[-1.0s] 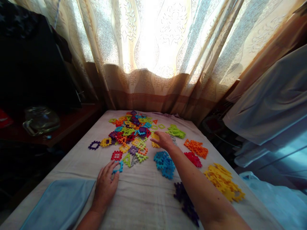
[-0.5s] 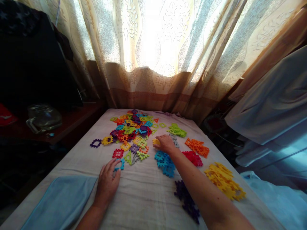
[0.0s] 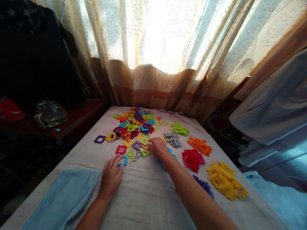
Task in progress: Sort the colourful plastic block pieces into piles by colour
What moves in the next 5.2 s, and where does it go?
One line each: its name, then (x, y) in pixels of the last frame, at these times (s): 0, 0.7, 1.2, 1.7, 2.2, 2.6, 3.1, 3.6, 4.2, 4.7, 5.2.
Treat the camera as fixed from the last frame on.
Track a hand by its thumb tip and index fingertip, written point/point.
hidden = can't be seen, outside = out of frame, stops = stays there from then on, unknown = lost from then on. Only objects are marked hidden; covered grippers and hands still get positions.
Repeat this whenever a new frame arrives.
lime green square piece: (144, 148) (142, 147) (141, 153) (162, 133) (182, 124) hidden hidden hidden hidden hidden hidden
lime green triangle piece: (131, 155) (131, 155) (131, 155) (131, 155) (131, 155) (131, 155) (131, 155) (130, 153) (165, 134) (182, 128) hidden
right hand: (149, 145)/(148, 142) (143, 151)/(144, 144) (145, 158)/(142, 152) (162, 138)/(162, 131) (182, 125)/(183, 123) (183, 126)/(181, 125) (142, 147)/(141, 148) (132, 158)/(135, 155) (165, 133)/(165, 133) (184, 128)/(183, 128) (152, 149)/(149, 147)

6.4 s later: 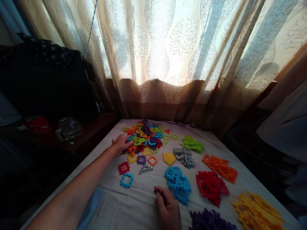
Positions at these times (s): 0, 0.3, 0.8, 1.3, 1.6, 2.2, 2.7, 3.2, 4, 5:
orange square frame piece: (153, 160) (153, 160) (153, 160) (153, 160) (153, 160) (153, 160) (153, 160) (153, 160) (146, 172) (175, 160)
lime green window square piece: hidden hidden (141, 157) (141, 157) (141, 157) (141, 157) (141, 156) (130, 165) stops
left hand: (133, 142)/(130, 137) (137, 144)/(132, 138) (128, 159)/(127, 150) (114, 162)/(115, 154) (112, 171)/(115, 161) (109, 171)/(113, 162) (158, 182)/(159, 167) (142, 192)/(146, 178) (136, 189)/(139, 178) (134, 186)/(137, 179)
right hand: (158, 194)/(153, 190) (158, 194)/(152, 191) (158, 194)/(153, 192) (157, 196)/(153, 192) (156, 197)/(152, 193) (155, 197)/(151, 194) (158, 195)/(153, 193) (157, 195)/(152, 192) (148, 179)/(146, 177) (181, 161)/(178, 156)

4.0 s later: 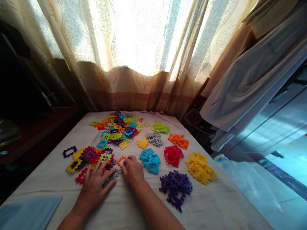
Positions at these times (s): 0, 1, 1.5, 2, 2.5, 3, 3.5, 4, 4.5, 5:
orange square frame piece: (122, 161) (148, 144) (184, 139) hidden hidden hidden hidden hidden hidden hidden
grey triangle piece: (116, 174) (116, 174) (116, 174) (116, 174) (116, 174) (111, 177) (142, 144) (157, 137) hidden hidden
left hand: (112, 179)/(115, 169) (110, 178)/(113, 170) (111, 178)/(113, 170) (112, 178)/(113, 169) (89, 171)/(92, 167) stops
right hand: (124, 167)/(122, 166) (152, 143)/(150, 140) (184, 132)/(185, 131) (171, 134)/(170, 132) (128, 168)/(124, 167) (121, 177)/(119, 175) (145, 147)/(146, 147) (161, 137)/(162, 139) (156, 143)/(154, 143) (133, 189)/(128, 190)

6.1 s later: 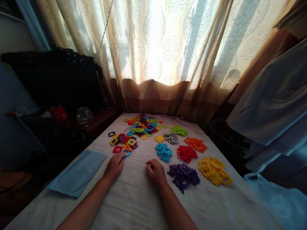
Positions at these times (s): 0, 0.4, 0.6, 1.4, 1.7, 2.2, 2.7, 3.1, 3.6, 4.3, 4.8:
orange triangle piece: (127, 148) (127, 148) (128, 149) (149, 152) (173, 136) (199, 142) hidden hidden hidden hidden hidden
lime green window square piece: (131, 142) (131, 142) (131, 142) (131, 142) (131, 142) (131, 142) (131, 142) (131, 142) (132, 142) (148, 149) (180, 130)
left hand: (121, 159)/(126, 155) (127, 151)/(128, 148) (126, 151)/(127, 149) (148, 155)/(148, 148) (141, 156)/(142, 148) (140, 155)/(142, 149) (140, 155)/(142, 150) (137, 155)/(140, 151) (127, 146)/(133, 139) (143, 153)/(148, 140) (144, 154)/(146, 147)
right hand: (149, 165)/(145, 166) (148, 164)/(145, 165) (149, 163)/(146, 164) (153, 153)/(151, 154) (176, 139)/(176, 139) (202, 142)/(200, 142) (181, 142)/(178, 142) (150, 154)/(147, 154) (149, 158)/(146, 158) (151, 148)/(151, 146) (180, 131)/(182, 129)

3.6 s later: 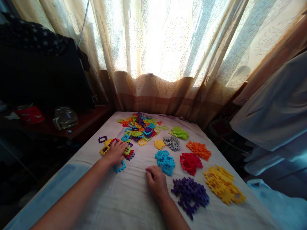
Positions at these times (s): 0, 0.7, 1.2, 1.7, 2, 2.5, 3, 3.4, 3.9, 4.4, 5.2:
lime green window square piece: (127, 150) (148, 161) (182, 134) hidden hidden hidden hidden hidden hidden hidden hidden
purple window square piece: hidden hidden hidden hidden hidden (123, 149) (123, 151) (129, 153) (151, 162) (191, 178) hidden
left hand: (121, 155)/(129, 146) (141, 165)/(147, 150) (142, 165)/(144, 156) (142, 165)/(145, 156) (142, 165)/(146, 159) (123, 153)/(126, 148) (121, 154)/(120, 148) (127, 155)/(127, 153) (138, 169)/(141, 163) (134, 166)/(138, 161) (113, 161)/(115, 157)
right hand: (149, 172)/(145, 172) (151, 160)/(151, 155) (183, 135)/(184, 132) (184, 133)/(183, 133) (164, 141)/(162, 140) (150, 169)/(146, 166) (149, 169)/(145, 168) (148, 168)/(146, 163) (154, 165)/(153, 158) (196, 179)/(188, 172) (150, 182)/(146, 182)

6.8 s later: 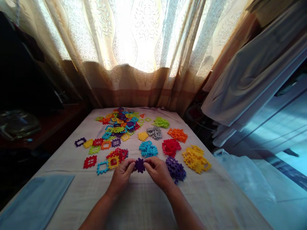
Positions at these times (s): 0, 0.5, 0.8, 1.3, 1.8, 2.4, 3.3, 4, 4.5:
purple solid gear-edged piece: (140, 165) (172, 163) (171, 163) hidden hidden hidden hidden hidden hidden
pile of orange pieces: (177, 135) (177, 135) (177, 135) (177, 135) (177, 135) (177, 135) (177, 129) (176, 128) (179, 128)
left hand: (135, 163)/(137, 162) (128, 164)/(129, 161) (128, 164)/(129, 161) (137, 166)/(135, 155) (152, 160)/(149, 143) (151, 159)/(149, 142) (137, 157)/(139, 146) stops
right hand: (146, 163)/(144, 162) (176, 160)/(176, 166) (178, 158)/(176, 160) (155, 176)/(155, 171) (161, 172)/(160, 171) (166, 158)/(163, 155) (178, 136)/(170, 134) (177, 132)/(173, 127) (163, 135)/(158, 136)

